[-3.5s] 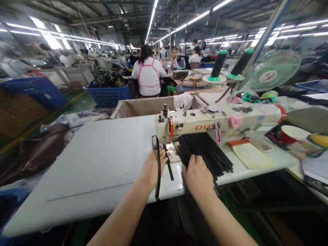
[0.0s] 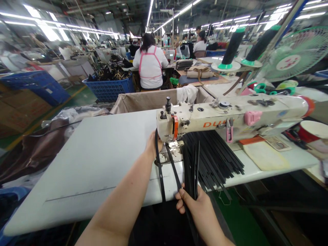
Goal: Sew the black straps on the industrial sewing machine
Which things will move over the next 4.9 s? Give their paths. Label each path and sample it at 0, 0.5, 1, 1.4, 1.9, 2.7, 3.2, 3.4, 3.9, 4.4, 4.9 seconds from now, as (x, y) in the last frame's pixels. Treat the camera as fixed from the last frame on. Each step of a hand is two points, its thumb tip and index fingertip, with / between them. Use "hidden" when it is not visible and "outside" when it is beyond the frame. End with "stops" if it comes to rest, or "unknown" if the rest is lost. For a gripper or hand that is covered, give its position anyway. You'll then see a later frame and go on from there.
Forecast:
long chain of black straps: (159, 167) (159, 164) (165, 171) (166, 164) (164, 166) (164, 167) (162, 167) (162, 167) (161, 167) (160, 167) (164, 168)
bundle of black straps: (191, 174) (192, 175) (193, 175) (194, 183) (193, 185) (194, 185) (191, 185) (191, 185) (189, 183) (189, 183) (190, 187)
black strap: hidden hidden hidden hidden (184, 177) (180, 176) (177, 176) (176, 174) (175, 172) (174, 170) (174, 178)
left hand: (165, 136)/(166, 134) (161, 142)/(164, 137) (168, 155)/(170, 150) (169, 156)/(170, 150) (169, 157)/(170, 150) (169, 156)/(170, 149) (163, 140)/(167, 136) unknown

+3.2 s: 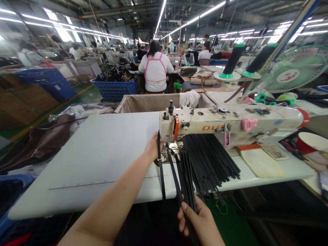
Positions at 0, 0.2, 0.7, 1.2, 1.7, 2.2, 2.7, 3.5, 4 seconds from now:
bundle of black straps: (188, 186) (188, 185) (186, 184) (186, 183) (186, 187) (187, 189) (188, 189) (186, 185) (186, 178)
black strap: (175, 176) (174, 174) (173, 172) (172, 171) (172, 179) (171, 168) hidden hidden hidden
black strap: hidden hidden hidden hidden hidden (178, 177) (176, 180) (176, 180) (173, 171)
right hand: (181, 199)/(181, 200) (180, 196)/(181, 195) (177, 194)/(181, 197) (178, 191)/(182, 197) (182, 194)/(180, 201) (183, 198)/(179, 200) (182, 201)/(182, 205) (181, 196)/(181, 199) (178, 185)/(181, 189)

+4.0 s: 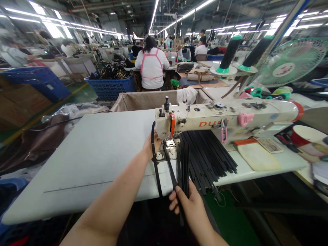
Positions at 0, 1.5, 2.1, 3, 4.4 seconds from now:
bundle of black straps: (184, 174) (185, 170) (192, 158) (191, 146) hidden
right hand: (176, 182)/(179, 185) (175, 178)/(179, 182) (192, 173)/(194, 163) (194, 154)/(197, 153) (198, 154)/(196, 161)

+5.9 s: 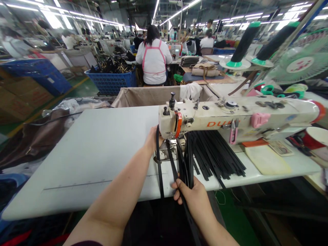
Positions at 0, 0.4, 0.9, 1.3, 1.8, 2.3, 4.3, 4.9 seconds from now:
bundle of black straps: (188, 171) (188, 170) (189, 172) (194, 180) (194, 183) (196, 183) (191, 179) (193, 184)
black strap: (172, 162) (172, 161) (172, 162) (174, 171) (171, 161) hidden hidden hidden
black strap: hidden hidden hidden (184, 168) (184, 171) (184, 174) (173, 167) (173, 172)
left hand: (167, 134)/(167, 131) (166, 133)/(166, 132) (162, 139)/(166, 139) (168, 154)/(170, 150) (168, 153)/(170, 149) (168, 154)/(170, 149) (163, 132)/(164, 132) (167, 155)/(170, 148)
right hand: (175, 176)/(179, 176) (175, 175)/(179, 176) (175, 177)/(180, 178) (186, 184)/(184, 189) (185, 197)/(185, 192) (185, 195)/(188, 199) (178, 189)/(185, 192) (184, 194)/(184, 200)

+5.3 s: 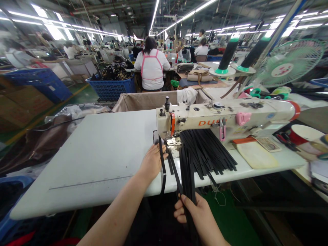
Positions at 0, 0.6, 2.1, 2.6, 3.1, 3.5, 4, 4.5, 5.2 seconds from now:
long chain of black straps: (163, 163) (162, 156) (150, 156) (147, 160) (142, 165) (139, 169) (146, 163) (146, 162) (143, 161)
bundle of black straps: (188, 180) (188, 179) (185, 171) (184, 170) (185, 169) (185, 172) (186, 176) stops
black strap: (175, 172) (175, 171) (171, 165) (171, 164) (171, 164) (171, 164) (169, 162) hidden hidden
left hand: (165, 154)/(168, 148) (165, 154)/(168, 149) (164, 135)/(166, 132) unknown
right hand: (180, 190)/(180, 196) (179, 189)/(182, 191) (174, 179)/(180, 181) (173, 177)/(179, 180) (174, 177)/(180, 179) (174, 179)/(180, 181) (181, 180)/(180, 187) (181, 185)/(183, 191) (180, 186)/(183, 192)

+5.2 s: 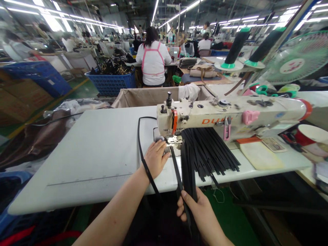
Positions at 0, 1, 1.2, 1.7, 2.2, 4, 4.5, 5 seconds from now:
long chain of black straps: (142, 159) (149, 149) (149, 149) (149, 149) hidden (159, 168) (159, 168) (162, 165)
bundle of black straps: (189, 178) (185, 170) (184, 170) (185, 168) (185, 168) (183, 151) (188, 175) (198, 176)
black strap: (177, 171) (171, 163) (171, 162) (171, 162) (171, 161) (169, 152) stops
left hand: (168, 152)/(169, 145) (165, 134)/(166, 133) stops
right hand: (181, 187)/(183, 192) (173, 178)/(178, 183) (173, 177)/(178, 180) (173, 175)/(177, 180) (172, 177)/(178, 179) (173, 163)/(176, 165) (181, 181)/(182, 183) (192, 189)/(188, 187)

